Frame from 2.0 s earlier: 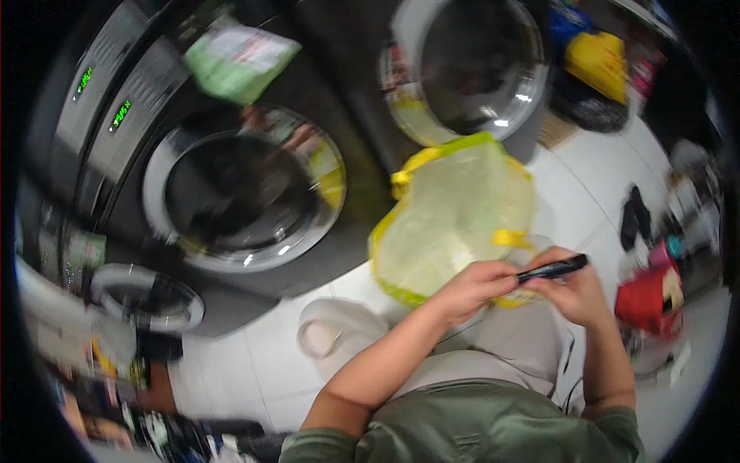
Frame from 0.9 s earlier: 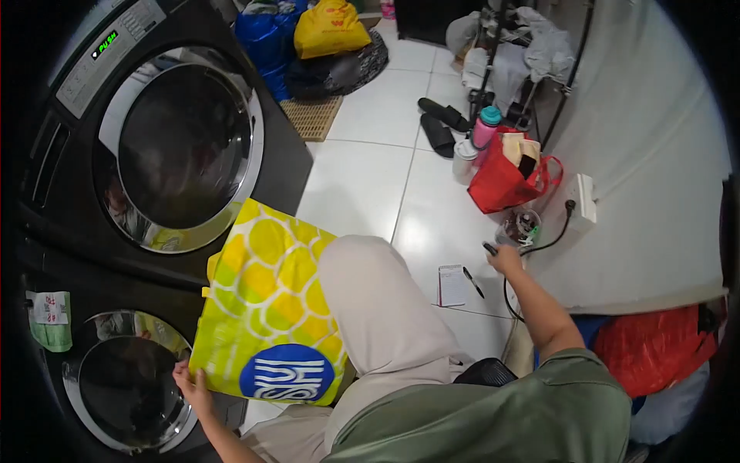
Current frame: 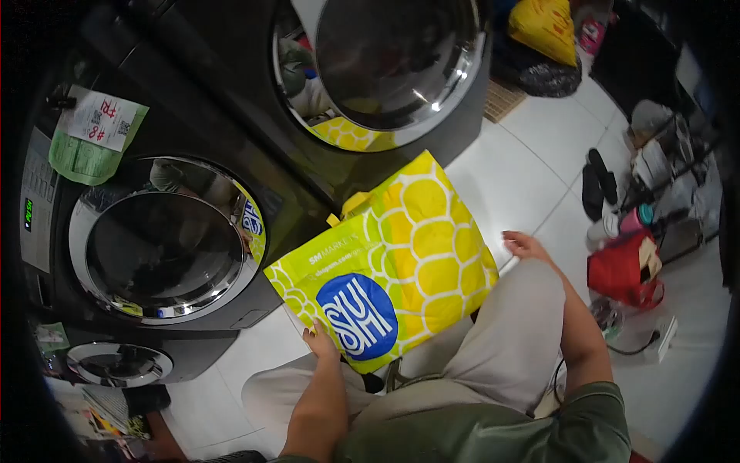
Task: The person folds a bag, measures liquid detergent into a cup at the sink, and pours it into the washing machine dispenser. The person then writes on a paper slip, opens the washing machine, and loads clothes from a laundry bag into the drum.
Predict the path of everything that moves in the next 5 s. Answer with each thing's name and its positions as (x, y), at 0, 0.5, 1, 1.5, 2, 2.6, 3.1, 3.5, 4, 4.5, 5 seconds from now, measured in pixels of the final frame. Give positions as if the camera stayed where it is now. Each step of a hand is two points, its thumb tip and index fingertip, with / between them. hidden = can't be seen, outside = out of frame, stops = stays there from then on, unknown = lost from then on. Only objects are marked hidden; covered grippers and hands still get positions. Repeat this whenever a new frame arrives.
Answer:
yellow-green shopping bag: (384, 264) (397, 293) (398, 292) (378, 282) (379, 280) (361, 286) (343, 305) (314, 319) outside hidden hidden
left hand: (314, 320)/(306, 326) (303, 331)/(306, 339) (369, 362)/(352, 344) (414, 319)/(404, 297) (418, 323)/(407, 299) (393, 302)/(388, 291) (337, 338)/(339, 339) (323, 352)/(323, 341) unknown
right hand: (507, 244)/(506, 236) (487, 252)/(491, 254) (486, 305)/(479, 282) (448, 259)/(455, 247) (428, 236)/(432, 216) (385, 295)/(386, 271) (351, 349)/(350, 309) (340, 321)/(338, 314) (170, 431)/(206, 436) unknown

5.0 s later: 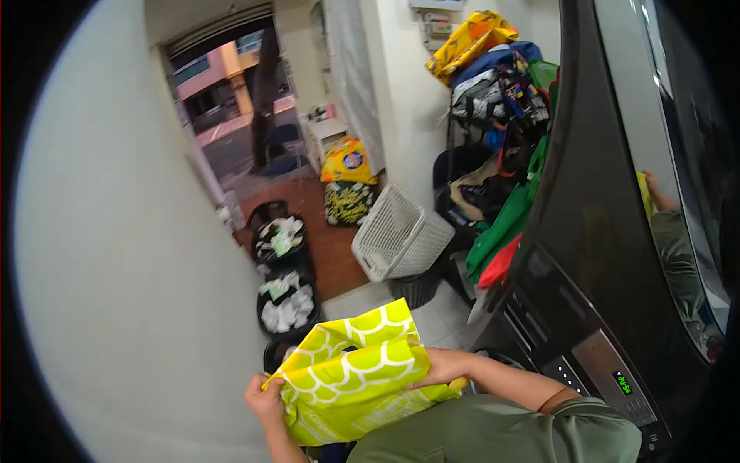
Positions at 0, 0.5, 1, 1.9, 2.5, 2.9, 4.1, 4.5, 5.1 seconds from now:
yellow-green shopping bag: (353, 373) (485, 71) (514, 4) (558, 94) (557, 103) hidden hidden hidden hidden
left hand: (276, 377)/(271, 390) (405, 109)/(404, 106) (588, 76)/(594, 78) (539, 99)/(543, 102) unknown
right hand: (407, 385)/(395, 368) (487, 107)/(492, 100) outside (542, 115)/(551, 107) unknown

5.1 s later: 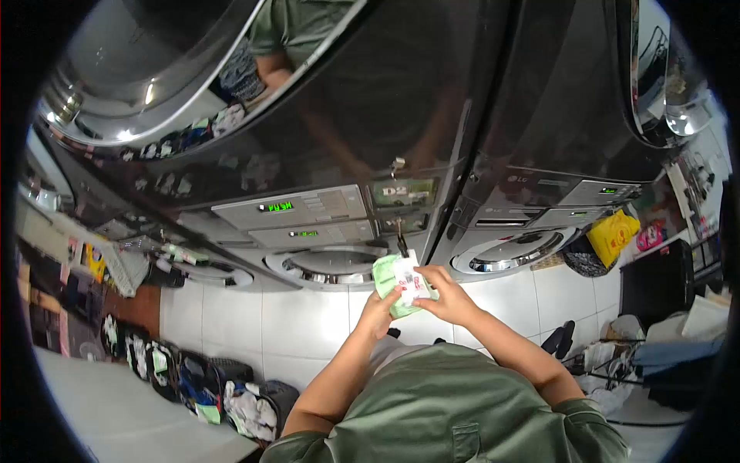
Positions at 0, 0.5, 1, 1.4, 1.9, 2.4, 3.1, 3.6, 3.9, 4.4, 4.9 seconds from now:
green and white paper slips: (400, 284) (406, 289) (404, 288) (390, 267) hidden hidden hidden hidden hidden hidden hidden
left hand: (401, 287)/(402, 281) (411, 309)/(411, 300) (406, 308)/(412, 302) (389, 322)/(385, 314) (536, 280)/(530, 279) (598, 249)/(593, 250) (641, 198)/(639, 200) (649, 200)/(647, 203) (649, 165)/(647, 167) (665, 154)/(662, 154) (628, 131)/(625, 129)
right hand: (418, 301)/(419, 273) (436, 316)/(426, 290) (436, 291)/(434, 290) (469, 327)/(461, 308) (583, 348)/(583, 340) (653, 279)/(651, 272) (702, 232)/(702, 235) (706, 211)/(705, 215) (703, 190)/(702, 193) (676, 126)/(675, 123) (651, 88)/(651, 87)

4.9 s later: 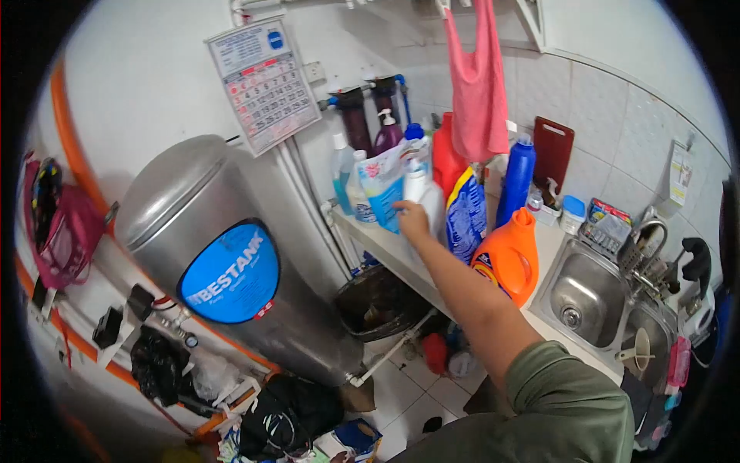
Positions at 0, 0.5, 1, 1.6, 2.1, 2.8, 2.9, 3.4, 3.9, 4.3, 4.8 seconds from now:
white detergent bottle: (423, 199) (524, 281) hidden hidden hidden hidden hidden hidden hidden (677, 354) (652, 324)
small clear measuring cup: (661, 433) (661, 433) (661, 433) hidden (671, 397) (658, 373) (658, 372) (657, 367) (651, 351) (636, 313) (600, 296)
left hand: (355, 459)/(351, 451) (441, 392)/(440, 385) (649, 433)/(656, 418) unknown
right hand: (394, 213)/(393, 205) (543, 283)/(551, 216) unknown

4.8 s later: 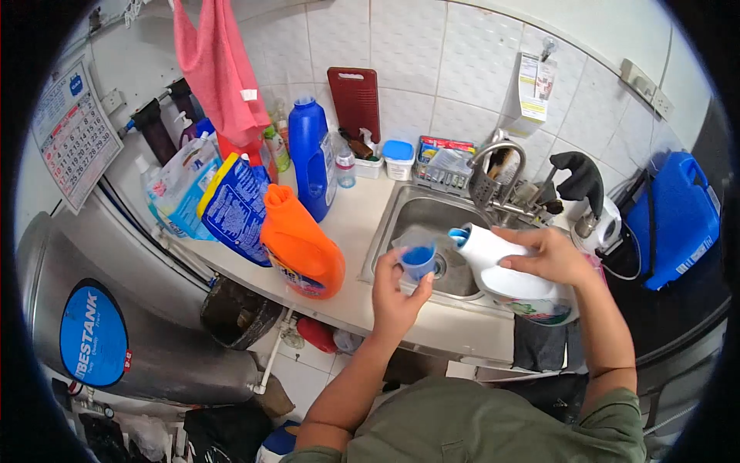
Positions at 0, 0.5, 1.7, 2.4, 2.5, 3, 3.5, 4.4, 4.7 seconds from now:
white detergent bottle: (515, 273) (339, 205) stops
small clear measuring cup: (417, 256) (443, 241) (489, 162) (557, 209) (561, 223) (579, 251) (596, 265) stops
thin stirring stick: (539, 284) (539, 284) (539, 284) (532, 284) (530, 286) (554, 278) (572, 269) (573, 262) (569, 263)
left hand: (432, 279)/(407, 252) (406, 305)/(379, 282) (466, 198)/(450, 183) (496, 250)/(483, 234) (502, 263)/(489, 247) (525, 288)/(515, 267) (545, 300)/(538, 277) (547, 297)/(539, 271) (543, 296)/(535, 269)
right hand: (506, 264)/(502, 226) (351, 196)/(356, 171) (498, 205)/(497, 203) (548, 281)/(552, 279) (544, 284)/(547, 281) (567, 276)/(566, 276) (576, 267)/(573, 268) (577, 260)/(576, 262) (573, 261)/(572, 264)

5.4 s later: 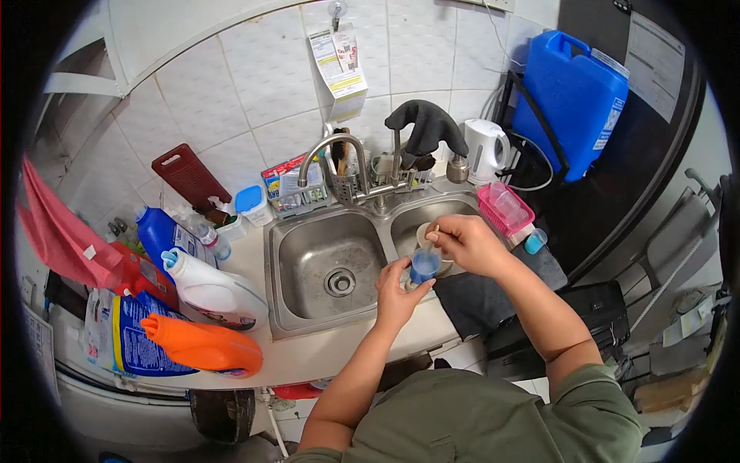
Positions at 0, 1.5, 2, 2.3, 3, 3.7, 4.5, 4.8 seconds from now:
small clear measuring cup: (424, 264) (481, 252) (457, 237) (445, 234) (632, 309) hidden hidden hidden
thin stirring stick: (432, 240) (531, 220) (524, 208) (480, 230) hidden hidden hidden hidden
left hand: (430, 283)/(408, 261) (489, 266)/(468, 248) (465, 252)/(448, 235) (457, 245)/(437, 228) (626, 323)/(635, 299) unknown
right hand: (430, 242)/(433, 241) (507, 227)/(509, 226) (532, 206)/(524, 209) (478, 234)/(476, 233) outside outside unknown

